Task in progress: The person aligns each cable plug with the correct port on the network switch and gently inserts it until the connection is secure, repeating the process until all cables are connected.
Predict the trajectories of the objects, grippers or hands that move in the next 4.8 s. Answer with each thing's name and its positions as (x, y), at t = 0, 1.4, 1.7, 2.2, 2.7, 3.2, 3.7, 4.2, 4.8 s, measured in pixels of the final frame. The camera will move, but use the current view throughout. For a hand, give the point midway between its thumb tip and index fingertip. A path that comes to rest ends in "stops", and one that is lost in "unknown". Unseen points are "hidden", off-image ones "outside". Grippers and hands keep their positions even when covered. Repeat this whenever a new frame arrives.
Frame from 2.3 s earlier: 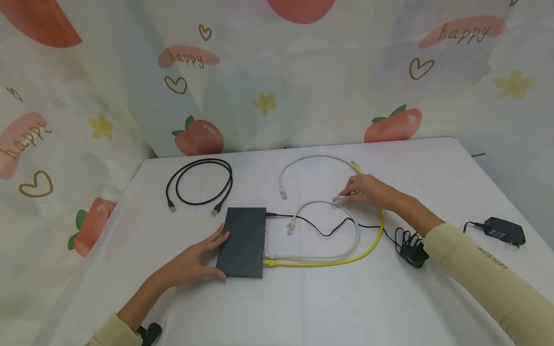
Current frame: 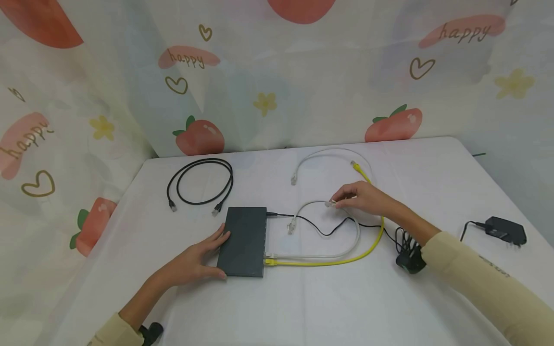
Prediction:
white ethernet cable: (357, 153) (383, 182) (386, 192) (382, 197) (375, 204) (369, 207) (366, 208) stops
right hand: (343, 206) (327, 235) (323, 237) (316, 242) (307, 250) (298, 250) (294, 250) (288, 251) (284, 250)

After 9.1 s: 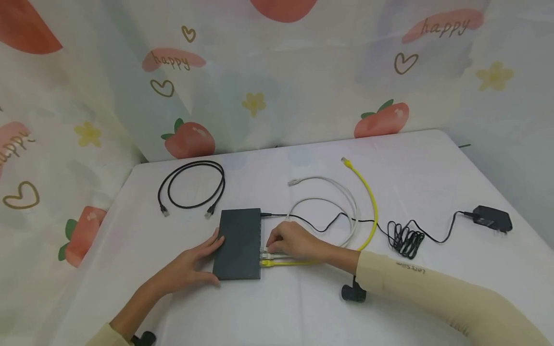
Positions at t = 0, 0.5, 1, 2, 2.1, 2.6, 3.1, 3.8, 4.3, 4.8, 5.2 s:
right hand: (278, 249) (278, 249) (277, 249) (278, 241) (279, 238) (278, 219) (272, 201) (248, 194) (238, 194) (234, 196) (231, 200)

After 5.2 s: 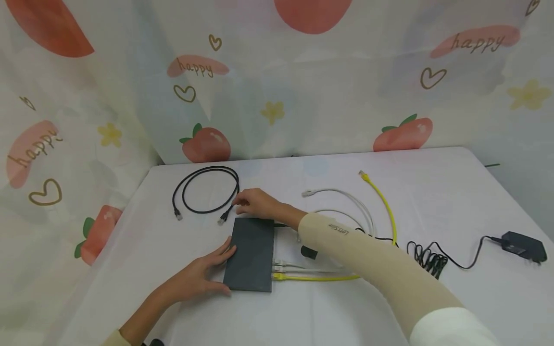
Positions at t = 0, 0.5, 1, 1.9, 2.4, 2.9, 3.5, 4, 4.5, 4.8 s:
black ethernet cable: (206, 211) (206, 211) (205, 211) (206, 211) (205, 211) (207, 213) (207, 213) (211, 215) (213, 219) (221, 223)
right hand: (245, 208) (242, 205) (237, 212) (236, 215) (236, 212) (236, 209) (236, 193) (244, 170) (250, 160) (260, 155)

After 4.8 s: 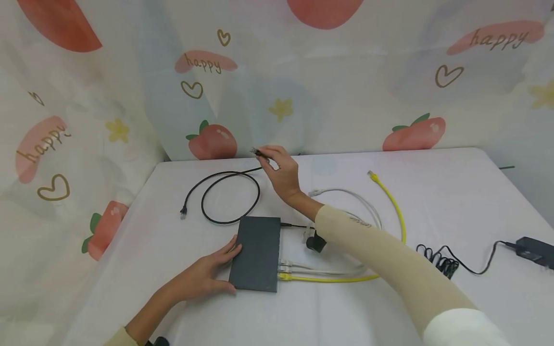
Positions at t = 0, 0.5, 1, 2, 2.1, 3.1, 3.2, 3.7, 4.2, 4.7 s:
black ethernet cable: (228, 222) (240, 217) (259, 216) (284, 217) (287, 218) (340, 225) (342, 227) (354, 227) stops
right hand: (268, 154) (286, 148) (307, 143) (345, 123) (348, 121) (431, 110) (437, 111) (442, 126) (422, 158) (389, 194)

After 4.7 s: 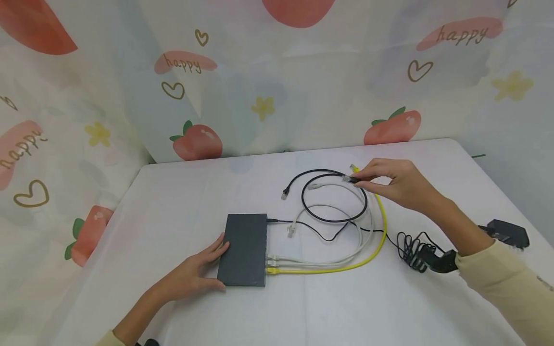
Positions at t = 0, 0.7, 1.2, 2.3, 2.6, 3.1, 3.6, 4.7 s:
black ethernet cable: (333, 221) (300, 197) (299, 199) (293, 203) stops
right hand: (367, 185) (330, 221) (313, 240) (288, 252) (287, 252) (284, 251) stops

